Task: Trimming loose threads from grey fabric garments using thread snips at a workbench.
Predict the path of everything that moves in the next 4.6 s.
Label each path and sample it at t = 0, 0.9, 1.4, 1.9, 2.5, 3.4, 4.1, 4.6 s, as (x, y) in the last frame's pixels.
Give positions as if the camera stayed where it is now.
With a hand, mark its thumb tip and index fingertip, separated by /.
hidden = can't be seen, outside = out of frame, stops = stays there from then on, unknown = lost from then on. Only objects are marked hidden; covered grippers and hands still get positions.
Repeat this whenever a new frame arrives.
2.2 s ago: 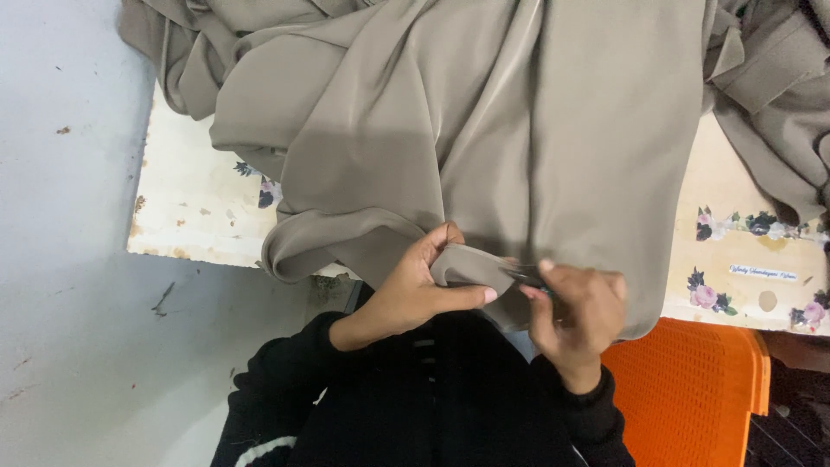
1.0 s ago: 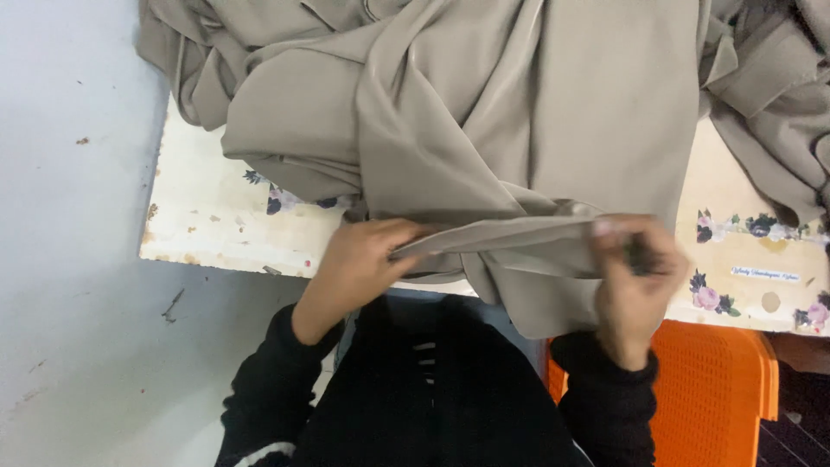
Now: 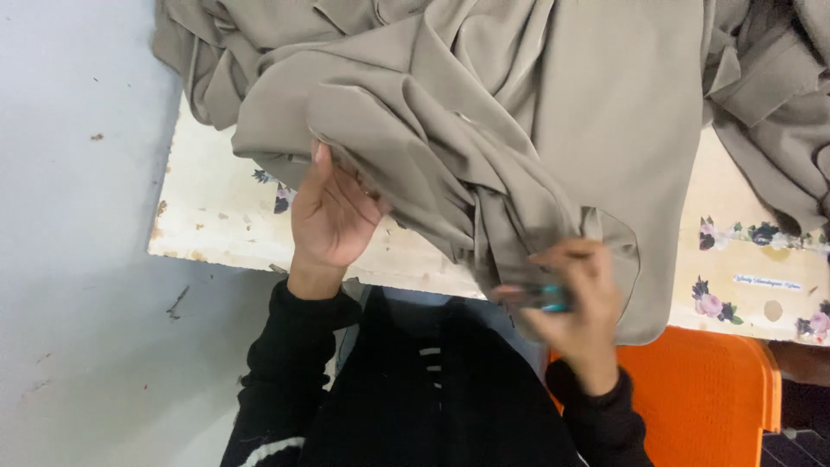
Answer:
teal-handled thread snips: (545, 298) (544, 276) (597, 238) (586, 355) (490, 227) (573, 248) (515, 296) (552, 271)
grey elastic-waist trousers: (519, 175) (512, 163) (502, 161) (526, 201) (474, 227) (461, 303) (439, 308) (441, 305)
left hand: (321, 153)/(347, 139) (246, 110)/(208, 52) (327, 114)/(255, 41) (473, 273)/(514, 258) (463, 225)/(469, 153) (498, 261)/(501, 247) (410, 290)/(410, 320) (488, 284)/(506, 236)
right hand: (511, 281)/(541, 258) (526, 274)/(533, 245) (562, 229)/(633, 184) (539, 347)/(535, 344) (487, 236)/(476, 201) (514, 275)/(521, 208) (486, 324)/(471, 305) (519, 278)/(506, 279)

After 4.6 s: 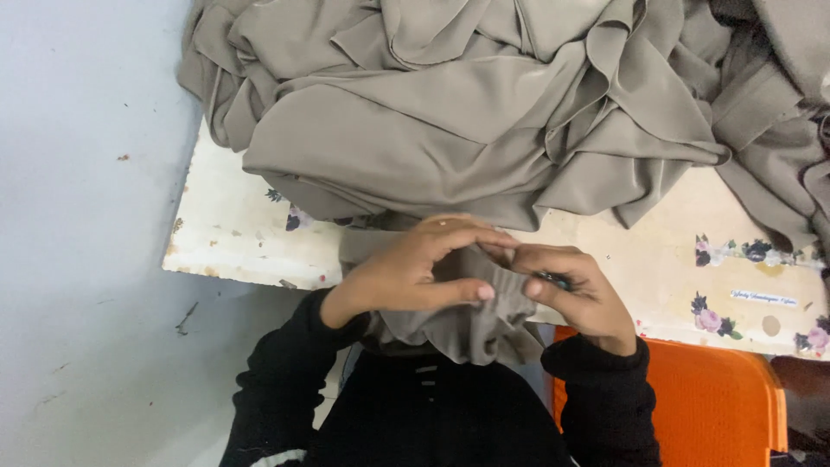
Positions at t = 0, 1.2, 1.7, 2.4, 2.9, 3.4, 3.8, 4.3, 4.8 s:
teal-handled thread snips: (552, 279) (553, 297) (549, 310) (558, 294) (577, 327) (549, 328) (566, 313) (597, 321) (764, 302)
grey elastic-waist trousers: (447, 311) (451, 302) (460, 304) (464, 315) (459, 279) (469, 283) (466, 293) (469, 294) (531, 296)
left hand: (492, 289)/(509, 245) (509, 296)/(513, 288) (496, 265)/(504, 261) (515, 296)/(528, 305) (484, 308)/(489, 306) (497, 336)/(501, 316) (487, 346)/(492, 334) (502, 340)/(491, 338) (443, 287)/(436, 263)
right hand: (522, 285)/(509, 287) (533, 298)/(536, 289) (530, 311)/(539, 290) (517, 323)/(517, 293) (539, 333)/(569, 303) (548, 329)/(567, 326) (546, 319)/(554, 308) (541, 354)/(563, 299) (713, 279)/(711, 283)

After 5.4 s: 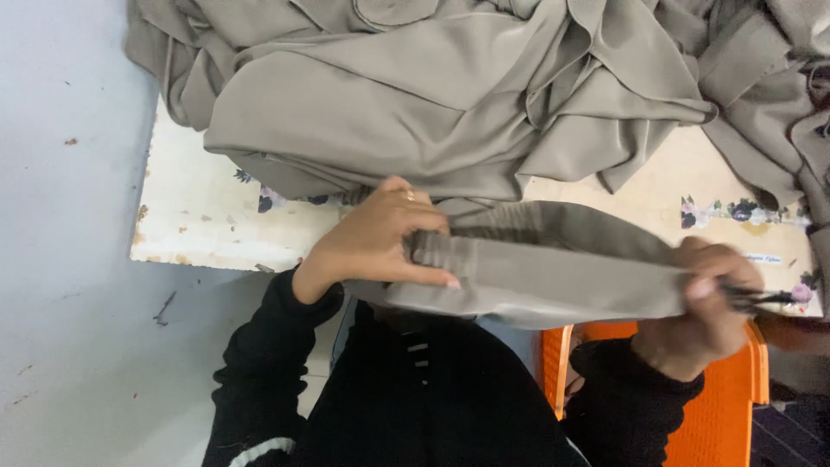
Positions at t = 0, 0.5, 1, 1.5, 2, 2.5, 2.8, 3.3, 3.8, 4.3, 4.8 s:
teal-handled thread snips: (750, 298) (617, 239) (532, 270) (514, 263) (511, 272) (568, 257) (548, 267) (517, 281) (535, 287) (549, 255) (625, 214)
grey elastic-waist trousers: (532, 270) (500, 252) (494, 243) (501, 244) (503, 245) (498, 259) (475, 253) (491, 249) (474, 255) (421, 280) (494, 243)
left hand: (455, 290)/(434, 254) (473, 259)/(468, 224) (483, 262)/(470, 235) (475, 238)/(472, 225) (480, 244)/(473, 232) (455, 262)/(458, 265) (441, 311)/(429, 321) (463, 266)/(473, 264) (427, 246)/(458, 257) (372, 244)/(402, 250) (426, 207)/(441, 206)
right hand: (692, 289)/(691, 292) (586, 222)/(613, 202) (518, 267)/(536, 258) (513, 266)/(535, 258) (511, 275)/(529, 263) (525, 274)/(540, 230) (520, 237)/(515, 264) (488, 289)/(502, 281) (515, 283)/(527, 267) (510, 271)/(509, 262) (596, 220)/(591, 226)

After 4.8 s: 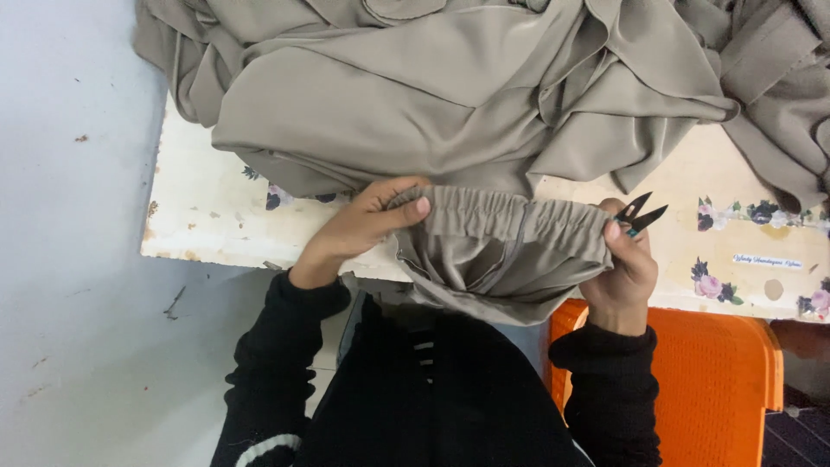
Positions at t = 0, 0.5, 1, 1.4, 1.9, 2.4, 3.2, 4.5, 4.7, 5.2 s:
teal-handled thread snips: (635, 219) (532, 257) (500, 259) (500, 265) (580, 239) (539, 259) (516, 272) (518, 281) (516, 277) (555, 272)
grey elastic-waist trousers: (499, 246) (476, 245) (476, 248) (477, 253) (488, 259) (480, 263) (483, 251) stops
left hand: (431, 210)/(446, 209) (465, 216)/(471, 225) (475, 226)/(478, 236) (478, 229)/(484, 236) (471, 244)/(463, 223) (485, 249)/(471, 227) (486, 227)/(481, 217) (458, 206)/(464, 206) (463, 206)/(465, 206) (465, 221)/(475, 216)
right hand: (605, 225)/(600, 231) (523, 253)/(541, 238) (507, 253)/(506, 247) (527, 259)/(502, 261) (557, 239)/(585, 216) (525, 255)/(541, 248) (514, 271)/(522, 262) (502, 274)/(515, 269) (508, 270)/(516, 270) (534, 264)/(549, 252)

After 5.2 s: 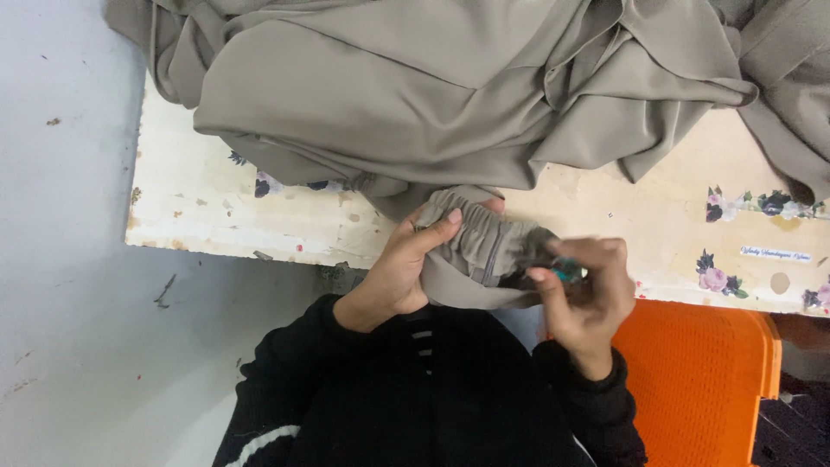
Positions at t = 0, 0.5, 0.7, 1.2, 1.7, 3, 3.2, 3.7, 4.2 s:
teal-handled thread snips: (558, 267) (538, 311) (569, 279) (544, 276) (546, 272) (542, 267) (488, 316) (521, 290) (485, 291)
grey elastic-waist trousers: (477, 246) (478, 274) (482, 283) (475, 287) (474, 268) (472, 230) (469, 221) (457, 222) (467, 214)
left hand: (464, 213)/(474, 207) (445, 296)/(427, 309) (410, 296)/(429, 330) (421, 322)/(433, 346) (425, 245)/(422, 239) (429, 228)/(472, 204) (428, 243)/(466, 214) (405, 239)/(434, 216) (439, 224)/(442, 233)
right hand: (536, 258)/(552, 245) (515, 300)/(522, 278) (540, 290)/(552, 267) (511, 283)/(515, 270) (522, 284)/(530, 251) (498, 264)/(514, 230) (456, 309)/(463, 294) (474, 279)/(489, 270) (441, 273)/(445, 272)

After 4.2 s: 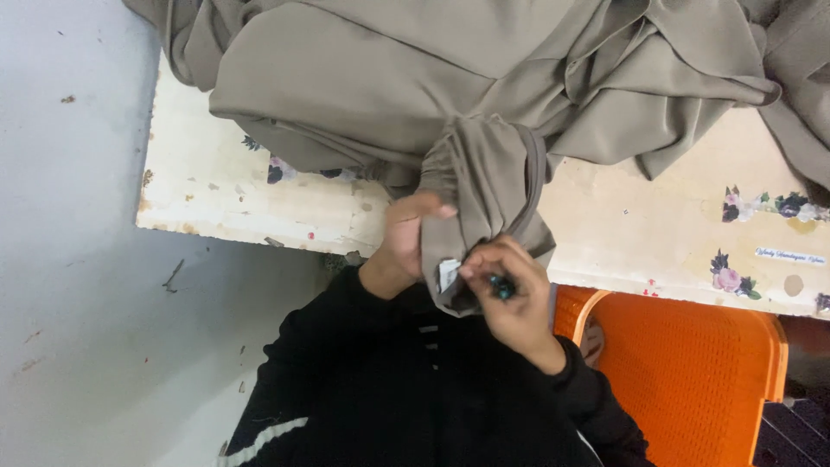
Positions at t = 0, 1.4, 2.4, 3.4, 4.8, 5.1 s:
teal-handled thread snips: (499, 285) (528, 274) (515, 281) (522, 250) (577, 239) (595, 207)
grey elastic-waist trousers: (482, 208) (502, 225) (507, 226) (467, 232) (492, 242) (479, 255)
left hand: (452, 217)/(456, 226) (480, 255)/(486, 218) (490, 283)/(459, 200) (421, 250)/(433, 181) (480, 221)/(495, 185) (443, 176)/(415, 139)
right hand: (455, 266)/(460, 265) (510, 267)/(520, 268) (511, 284)/(536, 280) (483, 242)/(519, 228) (543, 228)/(559, 190) (547, 194)/(560, 201)

